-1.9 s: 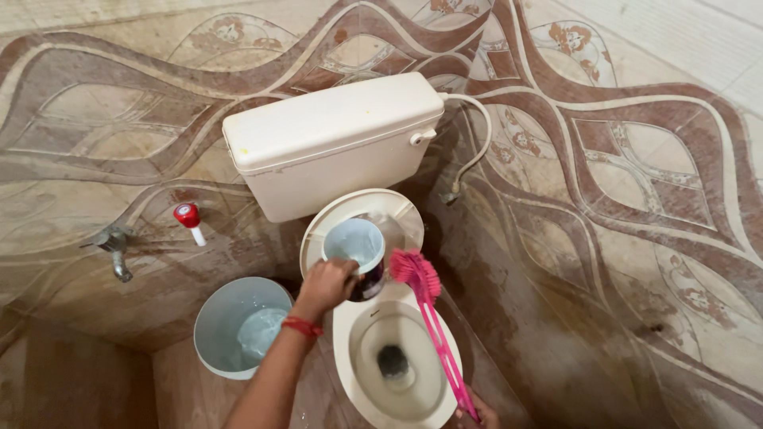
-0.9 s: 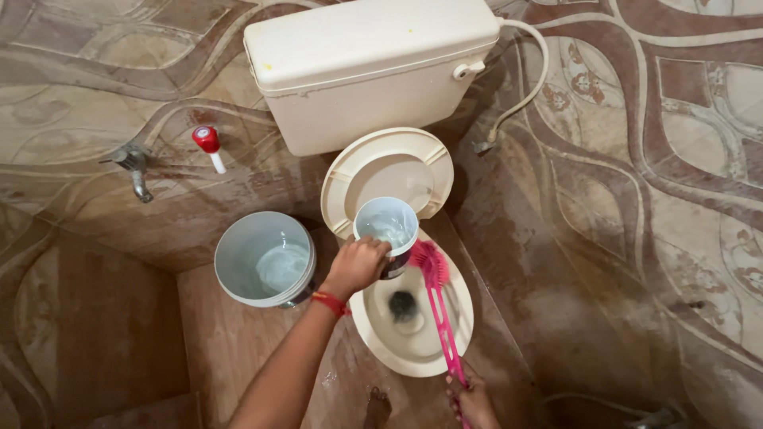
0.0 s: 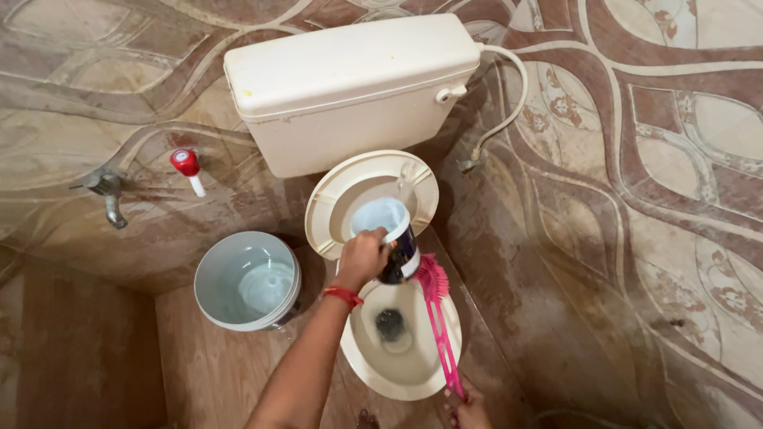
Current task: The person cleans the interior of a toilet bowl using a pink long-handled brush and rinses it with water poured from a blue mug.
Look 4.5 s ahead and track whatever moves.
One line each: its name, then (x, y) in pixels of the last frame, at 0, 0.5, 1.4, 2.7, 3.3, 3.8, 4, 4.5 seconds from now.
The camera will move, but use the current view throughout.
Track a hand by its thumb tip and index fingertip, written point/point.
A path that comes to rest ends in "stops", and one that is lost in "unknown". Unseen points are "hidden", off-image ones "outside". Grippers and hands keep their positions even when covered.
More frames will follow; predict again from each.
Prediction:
pink long-handled toilet brush: (440, 325) (424, 320) (443, 342) (435, 316) (410, 312) (393, 301) (378, 307) (386, 307)
pale blue mug with dark label: (386, 238) (323, 298) (337, 335) (309, 354) (305, 360) (301, 380) (304, 379) (283, 393)
left hand: (391, 248)/(385, 240) (337, 290)/(328, 283) (346, 340)/(342, 333) (322, 355)/(319, 347) (313, 380)/(308, 376) (309, 399)/(305, 394) (309, 399)/(305, 393) (292, 414)/(287, 410)
right hand: (440, 384)/(446, 364) (429, 380)/(435, 355) (446, 405)/(448, 393) (436, 356)/(442, 333) (408, 345)/(412, 326) (383, 329)/(387, 325) (371, 335)/(372, 335) (387, 340)/(387, 339)

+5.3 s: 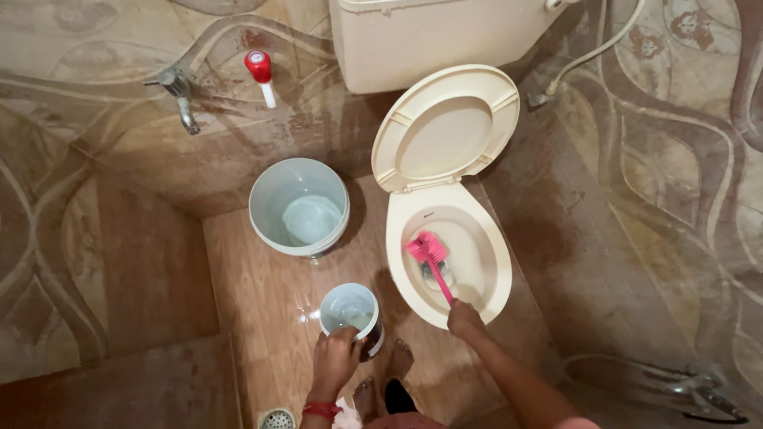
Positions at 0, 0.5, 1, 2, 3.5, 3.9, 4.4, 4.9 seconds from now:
pink long-handled toilet brush: (440, 281) (427, 288) (426, 297) (422, 300) (447, 306) (445, 299) (425, 273) (427, 281)
pale blue mug with dark label: (352, 319) (359, 324) (366, 323) (346, 339) (383, 337) (381, 317) (358, 342) (365, 338)
left hand: (361, 341)/(356, 338) (369, 344)/(364, 339) (374, 344)/(369, 340) (356, 358)/(348, 354) (392, 358)/(383, 357) (392, 335)/(383, 336) (369, 360)/(361, 361) (376, 358)/(368, 356)
right hand: (455, 312)/(451, 307) (437, 320)/(433, 311) (434, 326)/(428, 322) (429, 335)/(422, 323) (466, 328)/(453, 317) (460, 341)/(455, 313) (444, 317)/(441, 298) (443, 316)/(444, 313)

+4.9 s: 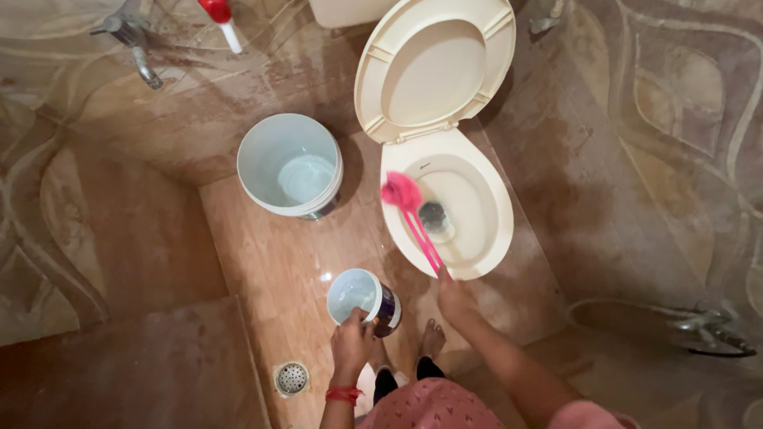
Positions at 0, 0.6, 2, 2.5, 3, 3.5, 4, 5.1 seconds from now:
pink long-handled toilet brush: (426, 242) (464, 295) (505, 309) (485, 313) (482, 305) (442, 287) (447, 280) (463, 229)
pale blue mug with dark label: (362, 302) (366, 306) (364, 306) (374, 305) (370, 307) (367, 310) (361, 310) (397, 306)
left hand: (375, 321)/(366, 319) (376, 324)/(370, 319) (377, 323)/(369, 318) (387, 322)/(379, 317) (382, 324)/(375, 320) (379, 326)/(372, 323) (373, 327)/(365, 324) (418, 316)/(407, 318)
right hand: (443, 277)/(445, 273) (504, 347)/(493, 318) (552, 365)/(538, 328) (533, 367)/(522, 339) (513, 360)/(513, 354) (455, 320)/(453, 308) (448, 304)/(450, 320) (474, 252)/(479, 254)

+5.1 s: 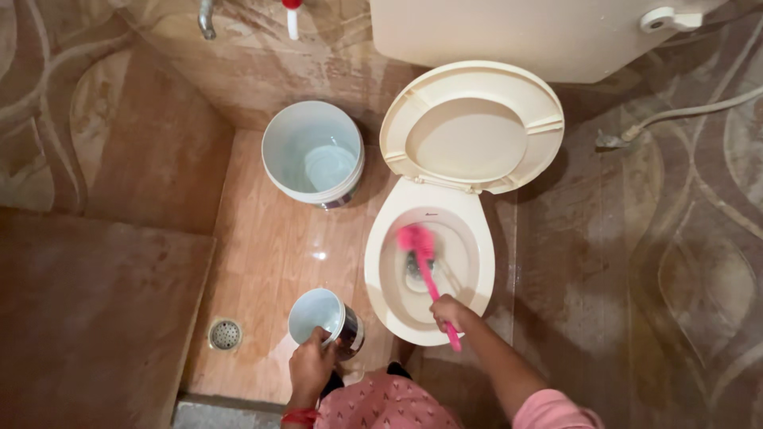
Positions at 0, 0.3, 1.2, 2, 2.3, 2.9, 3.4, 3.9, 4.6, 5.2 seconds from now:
pink long-handled toilet brush: (430, 284) (443, 303) (450, 300) (437, 286) (458, 324) (458, 324) (452, 319) (431, 314) (434, 264) (433, 295)
pale blue mug with dark label: (324, 322) (332, 322) (336, 308) (372, 357) (377, 357) (389, 356) (390, 359) (386, 354) (390, 353) (384, 358)
left hand: (336, 342)/(327, 337) (345, 342)/(335, 340) (350, 326)/(342, 326) (390, 369)/(380, 374) (395, 370)/(386, 374) (407, 372)/(398, 376) (409, 374)/(399, 378) (406, 370)/(397, 374) (409, 371)/(399, 374) (402, 374)/(393, 377)
right hand: (429, 310)/(431, 314) (452, 317)/(452, 318) (488, 319)/(493, 318) (438, 302)/(445, 305) (476, 340)/(481, 343) (484, 343)/(485, 346) (471, 343)/(471, 338) (434, 334)/(436, 337) (426, 281)/(426, 281) (448, 316)/(450, 321)

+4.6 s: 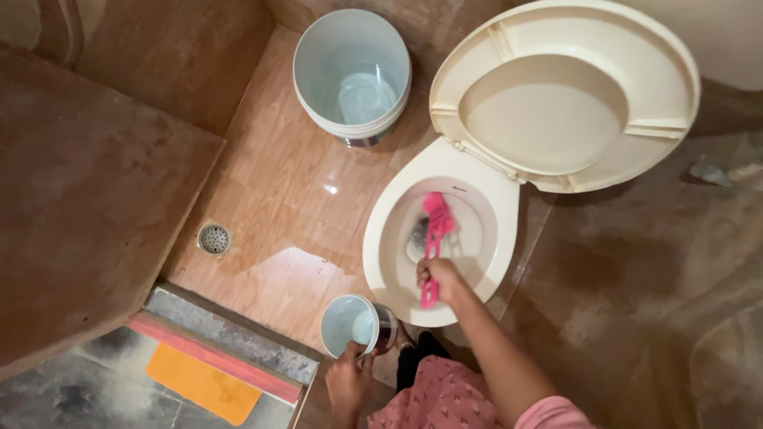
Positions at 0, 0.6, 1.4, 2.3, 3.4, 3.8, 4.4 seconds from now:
pink long-handled toilet brush: (433, 248) (421, 279) (487, 298) (486, 320) (544, 311) (557, 325) (492, 349)
pale blue mug with dark label: (358, 328) (349, 333) (343, 343) (339, 342) (354, 333) (366, 325) (379, 317)
left hand: (372, 352)/(361, 351) (364, 355)/(353, 354) (359, 359)/(350, 359) (361, 356)/(349, 355) (376, 352)/(365, 348) (387, 344)/(375, 339) (398, 336)/(387, 330)
right hand: (419, 262)/(418, 263) (430, 306)/(430, 311) (518, 324)/(513, 310) (526, 350)/(498, 316) (564, 337)/(561, 331) (578, 360)/(576, 346) (508, 373)/(499, 352)

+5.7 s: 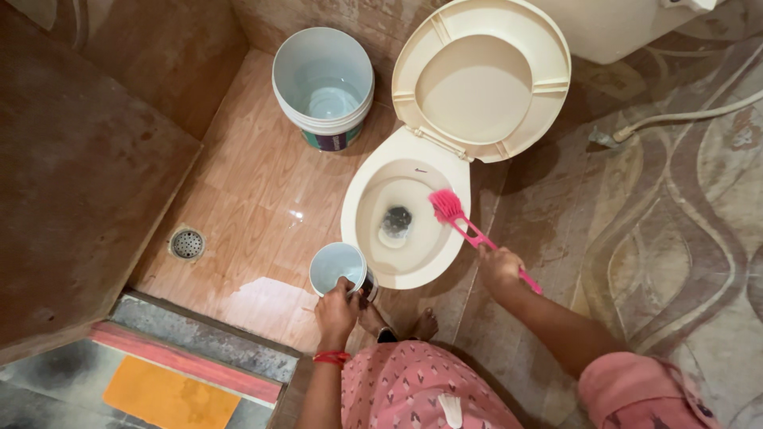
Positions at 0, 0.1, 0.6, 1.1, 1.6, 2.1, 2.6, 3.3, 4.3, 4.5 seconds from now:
pink long-handled toilet brush: (480, 241) (471, 250) (449, 263) (463, 255) (470, 252) (477, 243) (437, 285) (440, 220) (405, 227) (424, 215)
pale blue mug with dark label: (342, 273) (342, 274) (349, 274) (353, 272) (361, 274) (363, 272) (352, 261) (351, 269) stops
left hand: (359, 291)/(350, 288) (359, 292)/(350, 288) (365, 292)/(356, 288) (370, 291)/(361, 287) (376, 289)/(369, 282) (373, 285)/(372, 279) (366, 281)/(365, 276) (374, 286)/(367, 284) (370, 280)/(368, 284) (368, 283)/(367, 286)
right hand: (493, 270)/(489, 253) (487, 278)/(482, 260) (454, 299)/(454, 279) (471, 290)/(470, 277) (478, 293)/(479, 281) (487, 280)/(483, 260) (460, 307)/(448, 294) (450, 227)/(438, 225) (415, 258)/(412, 243) (422, 219)/(421, 219)

